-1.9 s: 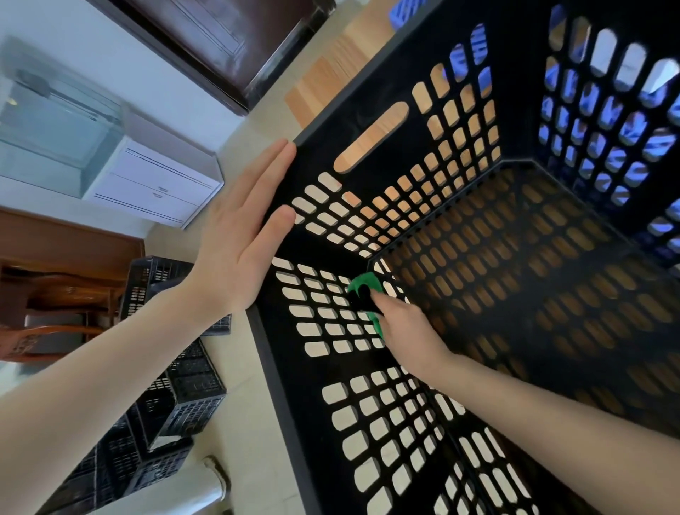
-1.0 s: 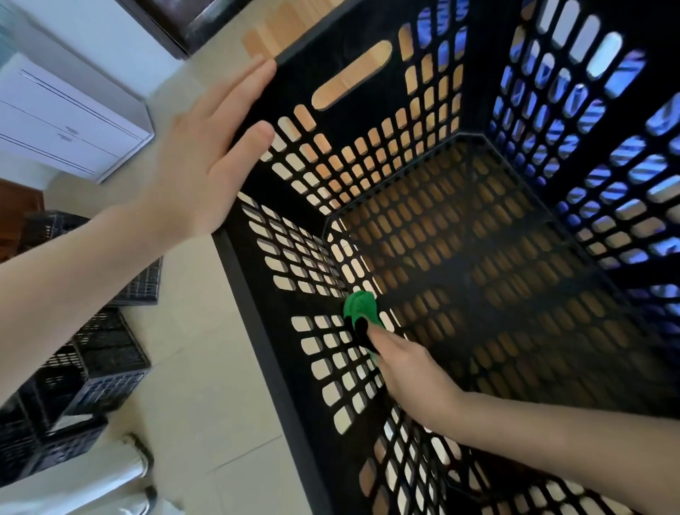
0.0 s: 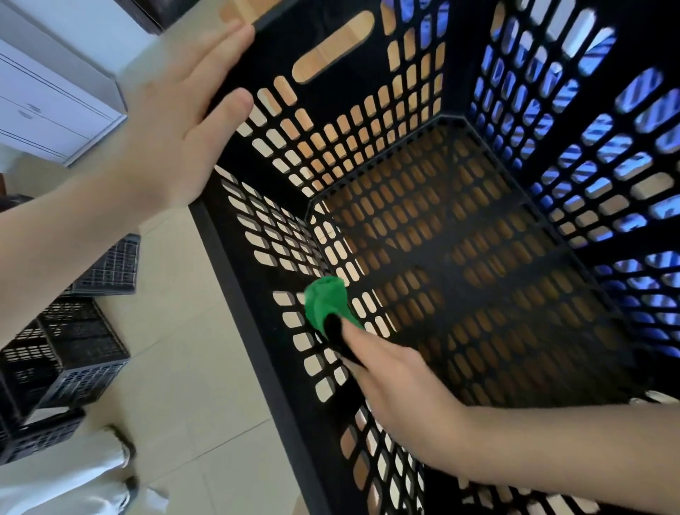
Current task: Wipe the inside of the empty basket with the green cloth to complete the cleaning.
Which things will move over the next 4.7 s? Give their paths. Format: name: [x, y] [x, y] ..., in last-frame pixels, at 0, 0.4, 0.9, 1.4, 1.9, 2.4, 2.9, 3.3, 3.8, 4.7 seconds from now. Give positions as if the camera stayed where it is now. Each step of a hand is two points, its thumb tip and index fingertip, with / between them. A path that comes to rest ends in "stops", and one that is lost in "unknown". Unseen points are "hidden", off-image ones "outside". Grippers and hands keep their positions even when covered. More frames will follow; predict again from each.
green cloth with black trim: [329, 308] [325, 358] [364, 343] [373, 390] [376, 368] [416, 307] [527, 252] [609, 273] [542, 406] outside
left hand: [236, 87]/[239, 24] [241, 85]/[239, 19] [244, 87]/[245, 25] [243, 87]/[242, 17] [248, 91]/[242, 18] [249, 101]/[250, 31] [417, 131]/[507, 51] [585, 134]/outside [664, 242]/outside outside
right hand: [354, 362]/[322, 303] [383, 394]/[329, 360] [383, 390]/[355, 341] [499, 447]/[453, 423] [426, 389]/[385, 373] [478, 358]/[424, 297] [553, 320]/[576, 212] [613, 322]/outside [482, 468]/[598, 404] outside

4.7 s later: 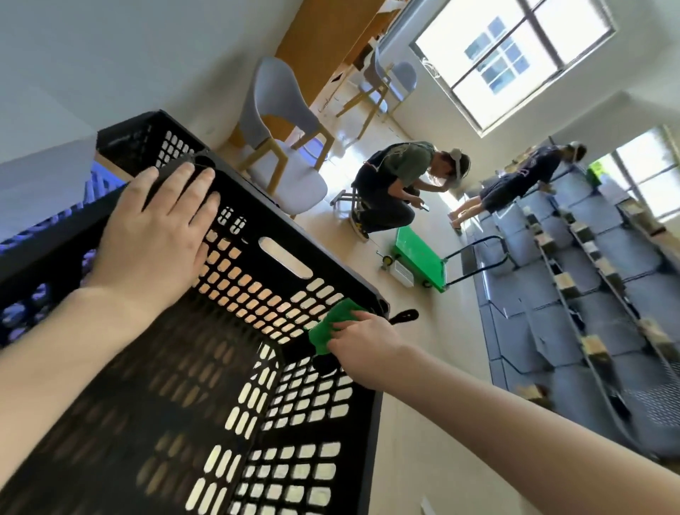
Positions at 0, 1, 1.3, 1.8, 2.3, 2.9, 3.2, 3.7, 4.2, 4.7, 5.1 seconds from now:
green cloth with black trim: [334, 327] [330, 340] [286, 359] [310, 372] [284, 369] [338, 387] [279, 380] outside outside outside outside
left hand: [197, 224]/[198, 185] [203, 231]/[208, 184] [197, 233]/[203, 189] [194, 234]/[196, 191] [197, 240]/[198, 195] [202, 260]/[203, 227] [139, 281]/[158, 227] unknown
right hand: [342, 351]/[329, 343] [340, 357]/[326, 359] [296, 373]/[288, 371] [322, 387]/[311, 393] [267, 399]/[262, 400] [359, 387]/[326, 395] [294, 371]/[264, 372] [56, 437]/outside outside outside outside

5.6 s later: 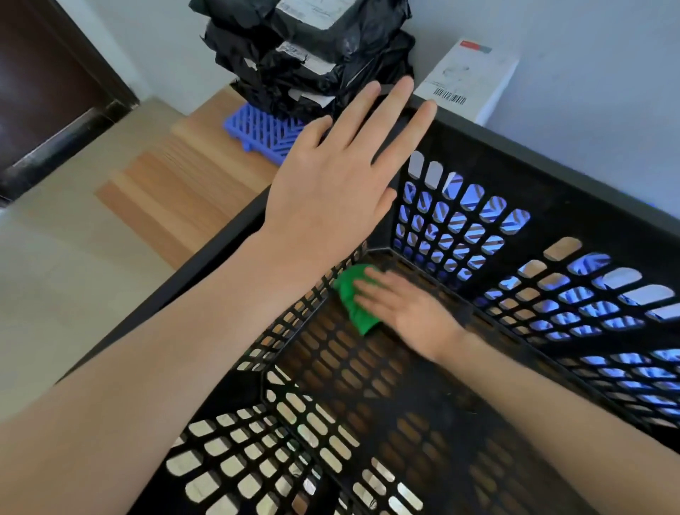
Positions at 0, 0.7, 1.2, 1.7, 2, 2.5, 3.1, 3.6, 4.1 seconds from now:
green cloth with black trim: [359, 297] [324, 384] [334, 340] [298, 402] [302, 396] [370, 324] [332, 372] [412, 276] [309, 424]
left hand: [393, 180]/[424, 96] [400, 178]/[430, 91] [401, 177]/[428, 91] [402, 174]/[429, 88] [401, 175]/[428, 89] [403, 174]/[430, 87] stops
right hand: [384, 309]/[360, 295] [347, 409]/[317, 397] [343, 385]/[308, 356] [301, 422]/[306, 366] [313, 407]/[308, 368] [390, 343]/[366, 308] [333, 416]/[324, 373] [424, 295]/[414, 266] [323, 453]/[299, 435]

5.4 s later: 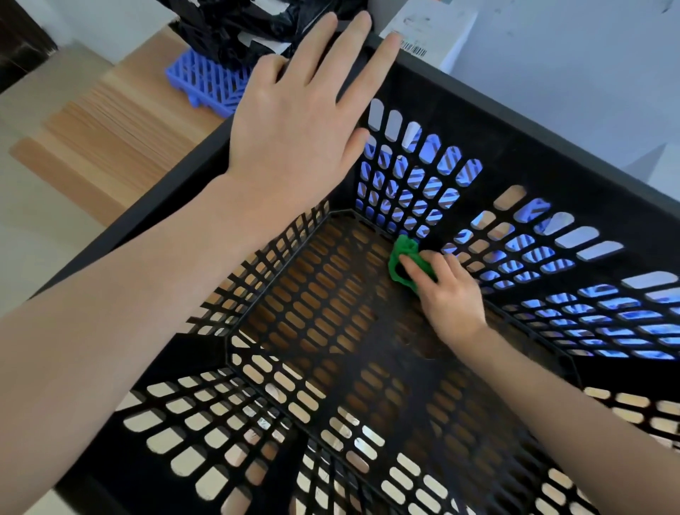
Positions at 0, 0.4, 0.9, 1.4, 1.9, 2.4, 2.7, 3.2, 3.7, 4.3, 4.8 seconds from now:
green cloth with black trim: [407, 263] [324, 406] [424, 272] [333, 426] [436, 289] [366, 432] [384, 405] [439, 352] [486, 400] [401, 459] [406, 469]
left hand: [367, 114]/[392, 22] [367, 113]/[392, 20] [368, 115]/[392, 20] [367, 117]/[393, 23] [368, 119]/[392, 24] [366, 129]/[384, 31] [371, 130]/[386, 43] [504, 159]/[541, 99] [656, 278]/outside [663, 351]/outside outside
right hand: [427, 272]/[414, 251] [341, 433]/[317, 416] [445, 280]/[428, 262] [351, 453]/[328, 447] [461, 307]/[447, 282] [384, 464]/[373, 455] [415, 437]/[392, 406] [439, 378]/[447, 341] [500, 421]/[524, 374] [384, 450]/[410, 464] [364, 407]/[396, 441]

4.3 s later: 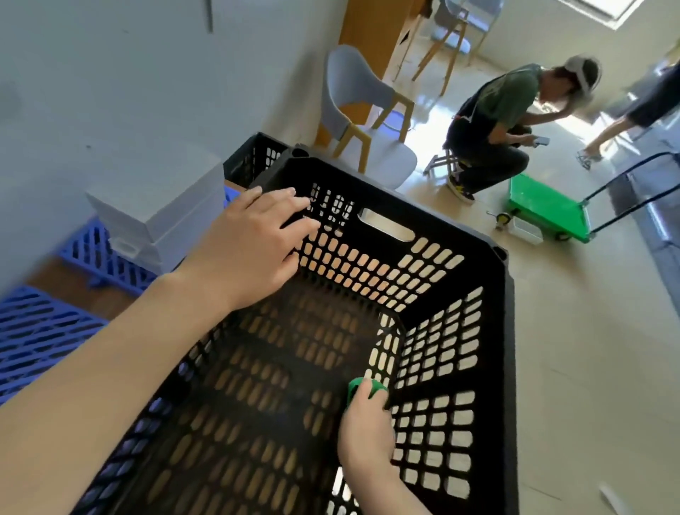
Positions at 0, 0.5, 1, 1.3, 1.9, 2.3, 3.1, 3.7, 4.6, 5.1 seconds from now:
green cloth with black trim: [365, 390] [368, 383] [384, 312] [386, 328] [387, 312] [377, 302] [279, 261] [266, 310] [274, 339] [331, 308]
left hand: [287, 258]/[305, 224] [273, 245]/[278, 205] [279, 239]/[279, 204] [272, 236]/[271, 201] [269, 246]/[271, 208] [278, 224]/[275, 197] [275, 223]/[274, 194] [268, 231]/[269, 201] [268, 234]/[269, 205] [270, 226]/[270, 201]
right hand: [364, 405]/[366, 382] [337, 427]/[354, 394] [373, 327]/[391, 309] [377, 343]/[387, 325] [378, 315]/[401, 309] [361, 305]/[378, 299] [261, 284]/[269, 261] [268, 336]/[261, 309] [276, 366]/[275, 337] [325, 337]/[327, 309]

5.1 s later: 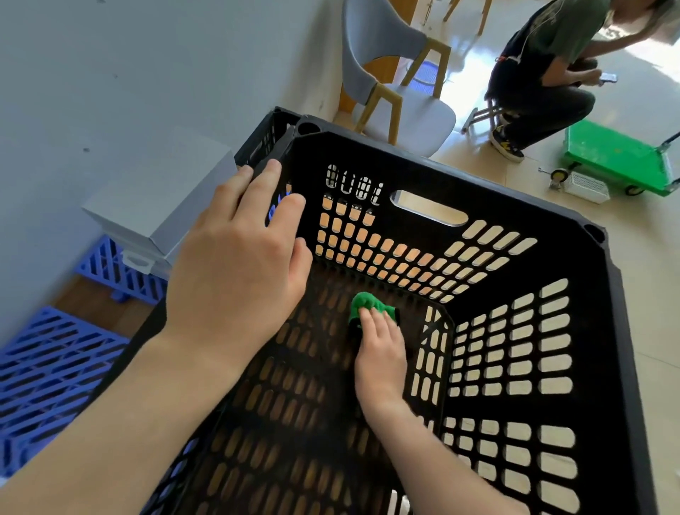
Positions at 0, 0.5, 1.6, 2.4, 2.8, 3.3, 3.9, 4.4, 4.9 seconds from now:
green cloth with black trim: [370, 310] [370, 338] [420, 299] [396, 376] [323, 287] [244, 407] outside [361, 509] hidden
left hand: [287, 237]/[285, 203] [286, 252]/[285, 213] [287, 258]/[282, 229] [283, 252]/[283, 230] [278, 222]/[284, 205] [284, 222]/[285, 210] [289, 238]/[293, 216] [325, 399]/[365, 385] unknown
right hand: [365, 344]/[365, 312] [362, 374]/[369, 340] [423, 328]/[428, 297] [394, 399]/[398, 374] [301, 299]/[296, 287] [238, 457]/[225, 435] outside [374, 447]/[369, 442] unknown

